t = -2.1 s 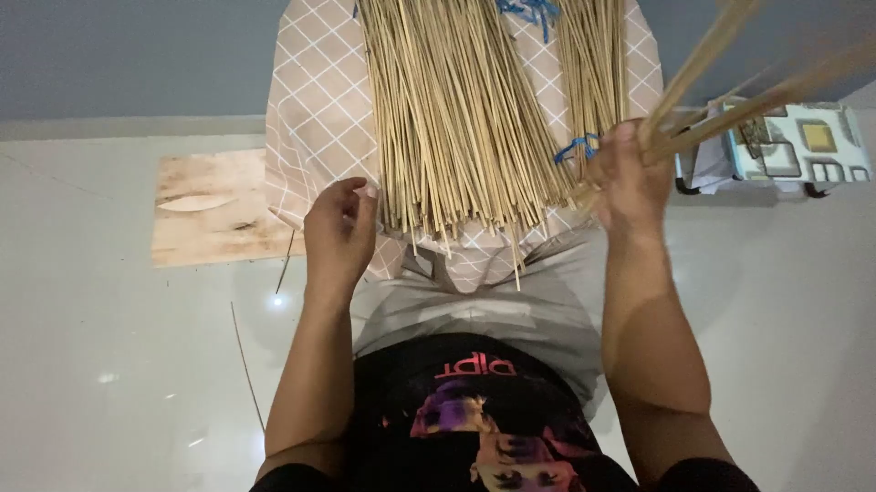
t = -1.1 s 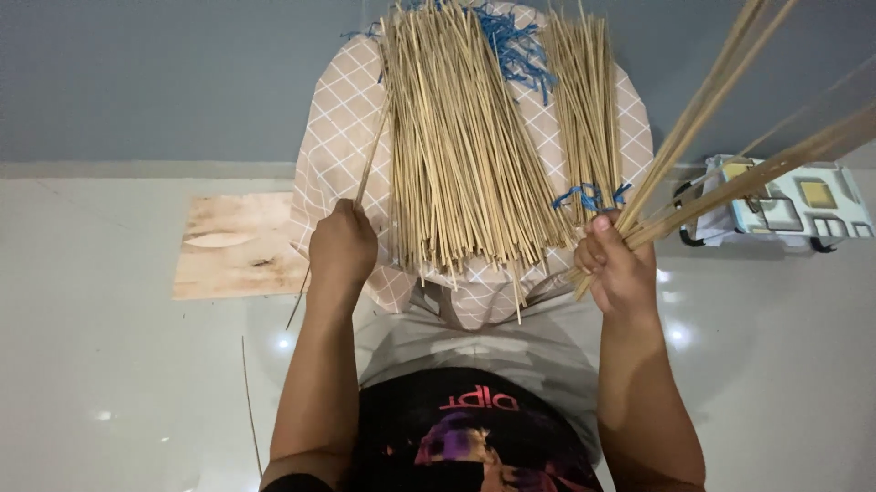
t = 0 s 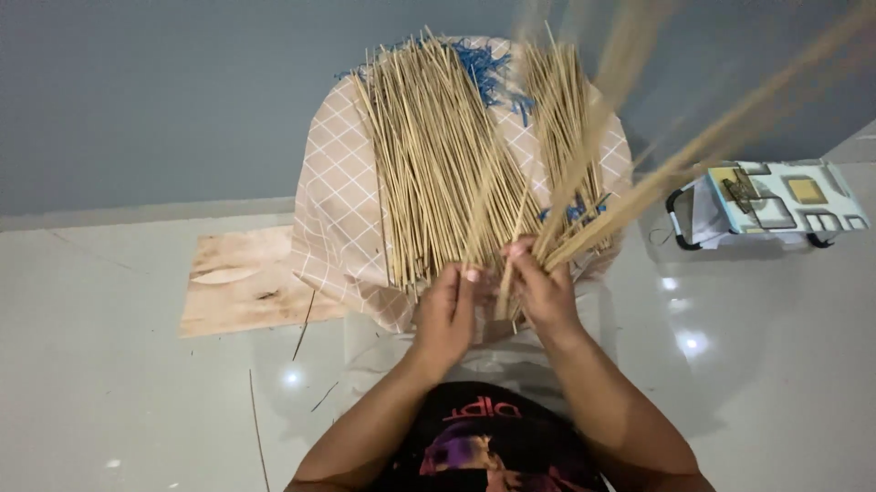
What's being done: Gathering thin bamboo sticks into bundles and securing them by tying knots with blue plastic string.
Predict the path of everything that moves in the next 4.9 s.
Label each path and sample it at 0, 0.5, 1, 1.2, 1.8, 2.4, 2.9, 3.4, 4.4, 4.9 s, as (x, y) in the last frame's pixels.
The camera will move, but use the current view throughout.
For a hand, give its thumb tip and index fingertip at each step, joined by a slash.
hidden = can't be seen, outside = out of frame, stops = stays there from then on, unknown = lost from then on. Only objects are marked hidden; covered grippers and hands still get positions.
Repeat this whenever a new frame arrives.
bundle of thin bamboo sticks: (637, 144) (651, 140) (676, 195) (694, 199) (606, 172) (286, 209) (265, 260) (256, 214) (218, 258) (269, 149)
single thin bamboo stick: (490, 171) (551, 147) hidden hidden hidden hidden hidden hidden hidden hidden
left hand: (476, 271)/(487, 275) (493, 290)/(510, 290) (504, 304)/(503, 264) (488, 302)/(488, 260) (507, 282)/(497, 242) (310, 205)/(338, 239) (379, 247)/(406, 285) (372, 244)/(403, 273) (397, 269)/(427, 306) (417, 269)/(425, 307)
right hand: (519, 248)/(519, 251) (527, 243)/(510, 258) (558, 235)/(540, 255) (647, 201)/(628, 203) (556, 204)/(545, 227) (483, 303)/(464, 274) (528, 262)/(498, 277) (468, 307)/(464, 292) (450, 321)/(444, 315) (441, 338)/(447, 351)

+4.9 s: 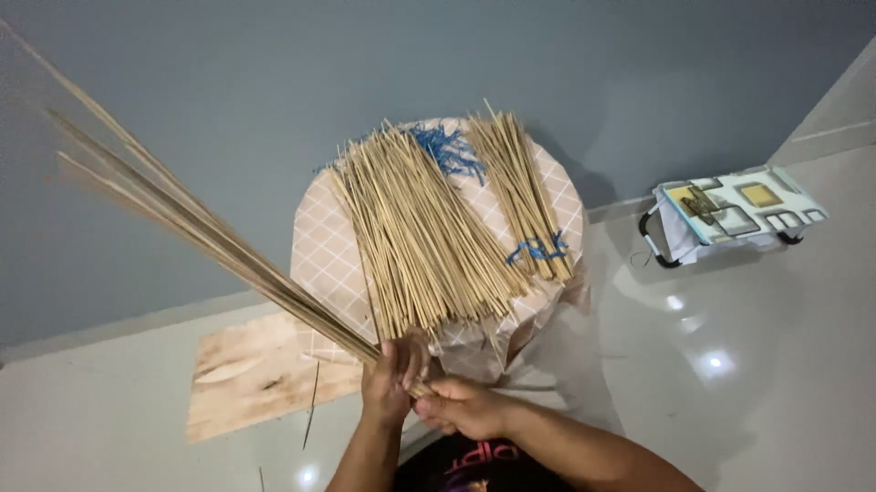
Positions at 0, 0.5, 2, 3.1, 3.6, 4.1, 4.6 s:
bundle of thin bamboo sticks: (233, 253) (286, 316) (276, 322) (365, 349) (439, 369) (368, 369) (340, 397)
piece of blue plastic string: hidden hidden hidden (477, 323) (518, 370) (484, 368) (452, 357)
left hand: (384, 341)/(399, 375) (459, 360)/(458, 331) (366, 269)/(354, 282) (468, 298)/(463, 277) (513, 374)/(507, 367) (478, 353)/(470, 353) (439, 342)/(425, 348)
right hand: (423, 403)/(431, 414) (452, 377)/(455, 375) (468, 98)/(464, 96) (505, 345)/(493, 340) (522, 334)/(522, 333) (496, 372)/(493, 368) (450, 373)/(457, 379)

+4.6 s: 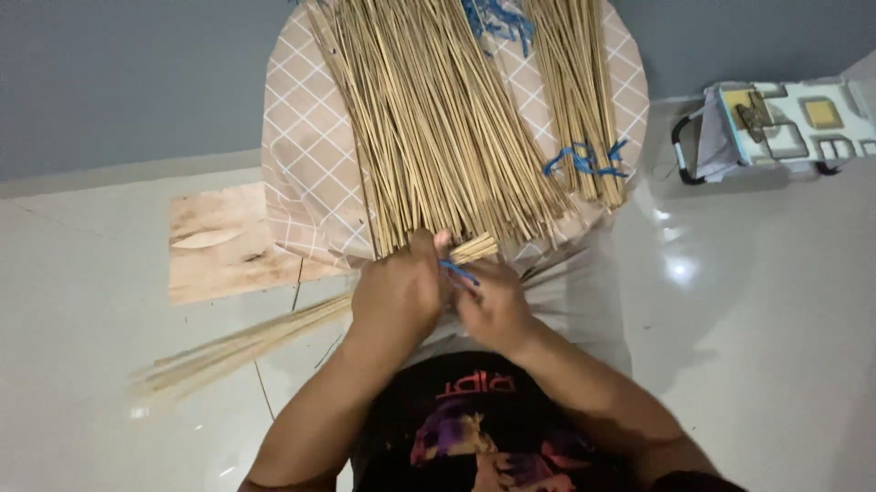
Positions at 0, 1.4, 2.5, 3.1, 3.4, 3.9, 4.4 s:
bundle of thin bamboo sticks: (322, 314) (500, 141) (465, 185) stops
piece of blue plastic string: (458, 271) (565, 230) (498, 231) (488, 269) (502, 269) (495, 264) (494, 255)
left hand: (446, 254)/(428, 257) (536, 256)/(545, 229) (493, 247)/(494, 236) (475, 259)/(456, 237) (484, 271)/(479, 258) (481, 266)/(494, 251) (451, 255)/(453, 256)
right hand: (453, 287)/(459, 292) (550, 237)/(539, 242) (497, 239)/(494, 225) (495, 266)/(491, 267) (505, 263)/(489, 250) (503, 252)/(493, 249) (521, 251)/(515, 249)

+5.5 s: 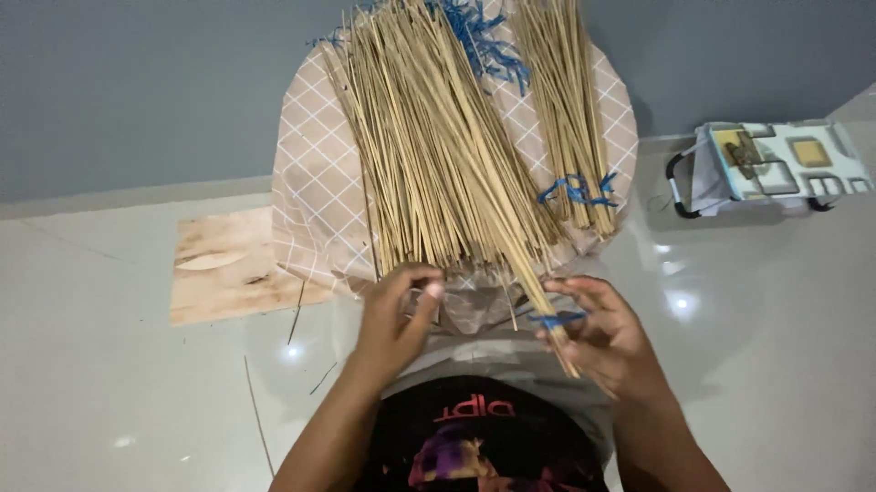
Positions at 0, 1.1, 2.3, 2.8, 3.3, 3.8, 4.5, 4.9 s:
bundle of thin bamboo sticks: (500, 225) (615, 83) (598, 115) stops
piece of blue plastic string: (554, 320) hidden (612, 189) stops
small bunch of thin bamboo sticks: hidden hidden (365, 159) (322, 159) (454, 182) (445, 187) (574, 175) (552, 166)
left hand: (440, 291)/(445, 278) (372, 259)/(374, 258) (375, 173)/(363, 170) (325, 151)/(335, 154) (435, 240)/(456, 246) (436, 251)/(455, 259) (425, 248)/(446, 257) (465, 274)/(475, 287)
right hand: (561, 350)/(571, 278) (640, 179)/(662, 138) (658, 220)/(641, 198) (639, 247)/(622, 223) (474, 248)/(455, 224) (545, 208)/(511, 205) (531, 228)/(517, 227) (489, 243)/(485, 242)

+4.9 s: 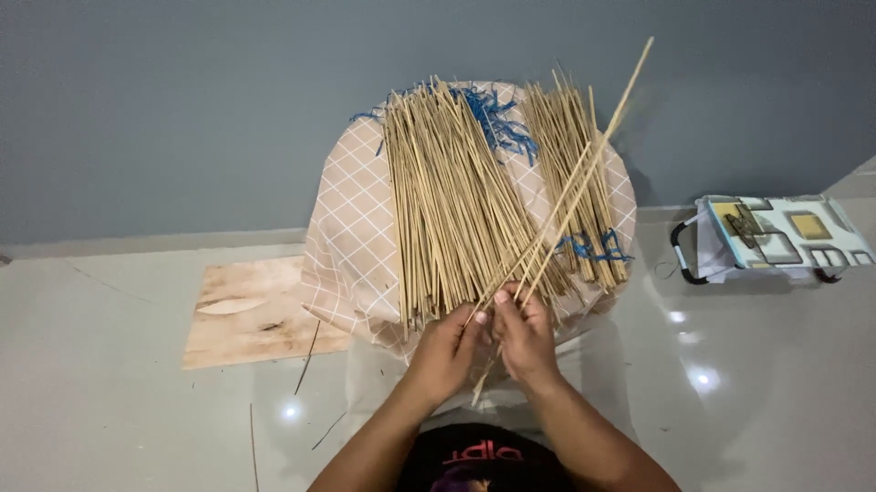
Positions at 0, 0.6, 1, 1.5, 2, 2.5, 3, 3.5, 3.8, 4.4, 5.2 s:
small bunch of thin bamboo sticks: (558, 225) (564, 229) (574, 223) (584, 231) (603, 233) (621, 255) (642, 224) (659, 259) (669, 278) (656, 306) (675, 315)
left hand: (480, 317)/(489, 331) (484, 316)/(492, 321) (483, 313)/(494, 313) (478, 309)/(489, 319) (481, 315)/(489, 328) (482, 318)/(499, 329) (490, 335)/(503, 336) (525, 367)/(511, 329) (520, 363)/(516, 346) (494, 391)/(505, 346) (521, 336)/(539, 346)
right hand: (501, 292)/(497, 290) (496, 293)/(498, 286) (497, 290)/(493, 283) (508, 292)/(508, 290) (514, 288)/(513, 288) (566, 281)/(540, 275) (528, 295)/(511, 297) (556, 300)/(541, 295) (590, 300)/(563, 315) (724, 266)/(702, 271) (681, 298)/(646, 319)

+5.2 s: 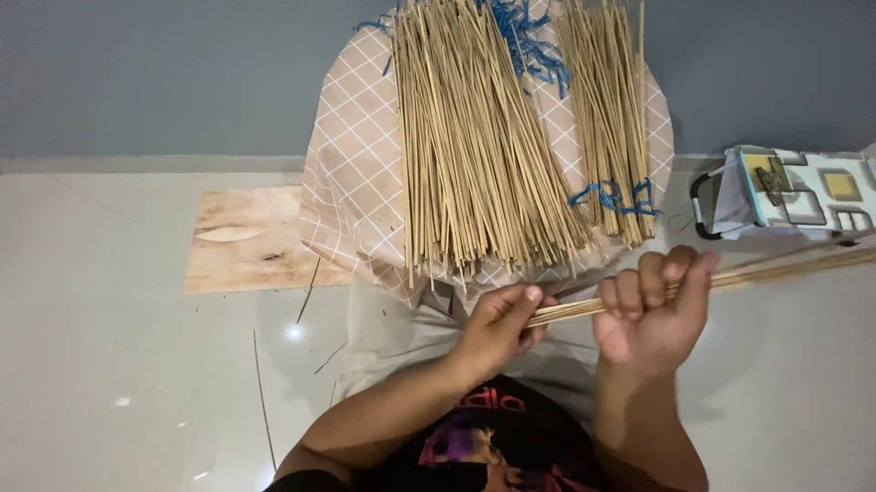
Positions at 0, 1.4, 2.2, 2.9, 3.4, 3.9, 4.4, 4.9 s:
small bunch of thin bamboo sticks: (712, 280) (712, 163) (715, 153) (715, 141) (619, 121) (690, 122) (705, 126) (704, 134)
pair of thin bamboo sticks: hidden (399, 148) (387, 143) (347, 147) (537, 120) (505, 101) (616, 102) (576, 119)
left hand: (533, 291)/(552, 303) (404, 192)/(392, 184) (386, 185)/(385, 186) (354, 197)/(353, 195) (487, 261)/(493, 266) (472, 249)/(486, 247) (502, 272)/(513, 266) (487, 264)/(496, 248)
right hand: (720, 261)/(677, 281) (637, 250)/(618, 252) (629, 250)/(607, 252) (622, 250)/(601, 253) (512, 241)/(502, 231) (552, 231)/(528, 229) (527, 238)/(518, 245) (548, 231)/(531, 238)

